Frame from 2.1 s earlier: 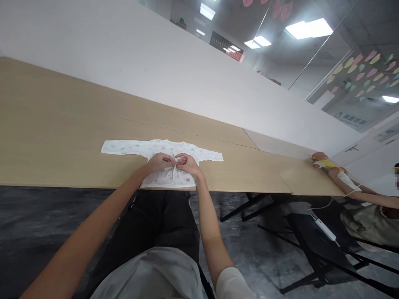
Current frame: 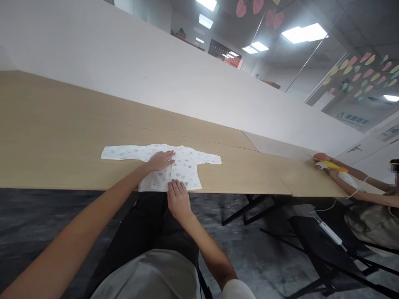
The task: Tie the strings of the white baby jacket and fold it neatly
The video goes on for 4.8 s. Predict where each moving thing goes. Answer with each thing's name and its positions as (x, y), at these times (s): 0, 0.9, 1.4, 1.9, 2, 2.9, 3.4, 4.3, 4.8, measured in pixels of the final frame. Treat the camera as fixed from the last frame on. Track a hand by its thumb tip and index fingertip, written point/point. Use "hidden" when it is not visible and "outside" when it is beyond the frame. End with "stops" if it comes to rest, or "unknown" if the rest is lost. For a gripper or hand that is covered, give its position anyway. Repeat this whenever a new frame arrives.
white patterned baby jacket: (171, 166) (169, 165) (174, 130) (172, 163) (171, 164) (171, 158) stops
left hand: (173, 160)/(175, 154) (146, 150)/(146, 146) (137, 106)/(135, 104) (121, 166)/(127, 162) (117, 168)/(125, 161) (115, 158)/(108, 152) stops
right hand: (168, 192)/(168, 183) (196, 155)/(195, 152) (209, 124)/(208, 125) (205, 174)/(204, 173) (209, 175)/(207, 173) (225, 166)/(223, 164) (224, 166)/(223, 162) (158, 160)/(154, 158) (160, 160)/(163, 158)

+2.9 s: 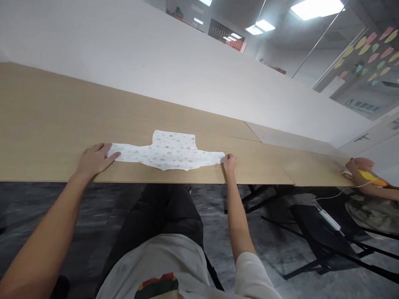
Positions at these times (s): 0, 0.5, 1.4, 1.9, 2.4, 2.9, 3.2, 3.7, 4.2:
right hand: (227, 158)/(225, 156) (227, 158)/(226, 154) (161, 153)/(156, 150) (163, 153)/(166, 150) (191, 156)/(189, 152) (195, 150)/(192, 149) (197, 149)/(193, 149) (196, 150)/(194, 149) (192, 150)/(191, 149)

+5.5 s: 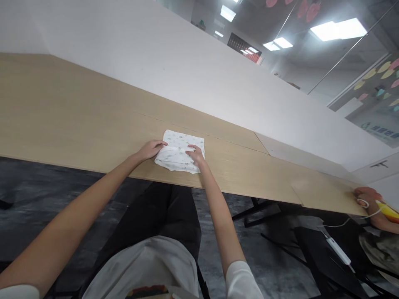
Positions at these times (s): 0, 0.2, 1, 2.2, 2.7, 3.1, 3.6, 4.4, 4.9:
left hand: (164, 146)/(168, 146) (164, 147)/(168, 146) (166, 160)/(167, 151) (158, 164)/(161, 157) (161, 167)/(162, 164) (159, 164)/(162, 165) (161, 137)/(164, 138) (167, 141)/(165, 135) (167, 143)/(164, 140)
right hand: (186, 152)/(186, 146) (188, 152)/(189, 147) (192, 152)/(189, 150) (211, 162)/(207, 161) (208, 170)/(202, 168) (208, 171)/(202, 169) (211, 150)/(211, 148) (205, 152)/(205, 149) (204, 154)/(205, 152)

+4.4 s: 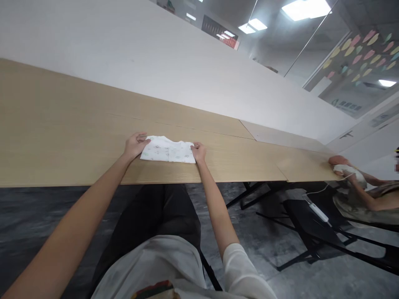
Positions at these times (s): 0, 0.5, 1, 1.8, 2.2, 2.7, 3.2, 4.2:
white patterned baby jacket: (169, 150) (168, 151) (168, 151) (169, 153) (168, 154) (169, 154) (168, 155) (170, 111)
left hand: (150, 141)/(146, 135) (150, 143)/(146, 141) (149, 143)/(147, 141) (150, 144)/(151, 141) (149, 143)/(149, 144) (149, 143)/(150, 144) (151, 145)/(150, 145) (134, 69)/(128, 67)
right hand: (192, 147)/(192, 144) (192, 149)/(192, 147) (194, 148)/(193, 146) (193, 147)/(192, 144) (192, 148)/(190, 146) (193, 148)/(191, 146) (191, 149)/(190, 148) (212, 94)/(213, 98)

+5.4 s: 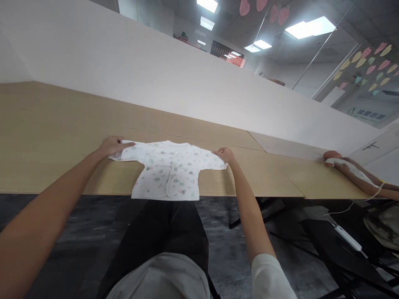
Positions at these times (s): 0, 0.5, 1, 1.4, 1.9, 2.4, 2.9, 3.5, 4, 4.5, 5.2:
white patterned baby jacket: (168, 169) (168, 172) (169, 172) (179, 168) stops
left hand: (135, 144)/(125, 147) (114, 149)/(109, 149) (172, 159)/(171, 159) (180, 155)/(179, 155) (178, 153)/(178, 153) (178, 153)/(179, 154) (179, 153)/(179, 154) stops
right hand: (213, 152)/(217, 156) (221, 161)/(222, 162) (181, 163)/(182, 159) (188, 158)/(188, 158) (183, 153)/(180, 152) (183, 154)/(179, 151) (184, 155)/(181, 152) (184, 155)/(182, 151) stops

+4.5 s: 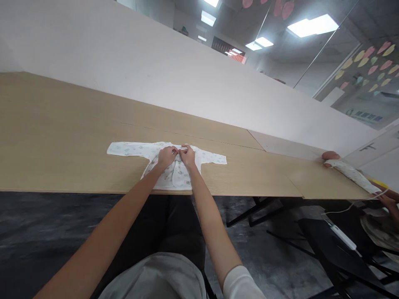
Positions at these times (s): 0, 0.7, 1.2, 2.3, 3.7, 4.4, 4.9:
left hand: (176, 152)/(178, 152) (177, 153)/(180, 153) (177, 155)/(181, 155) (177, 156)/(178, 157) (177, 161)/(178, 162) (175, 166)/(175, 168) (178, 165)/(176, 167)
right hand: (181, 151)/(180, 147) (183, 153)/(181, 147) (183, 151)/(181, 148) (181, 157)/(178, 154) (187, 153)/(186, 149) (179, 167)/(178, 169) (180, 166)/(177, 167)

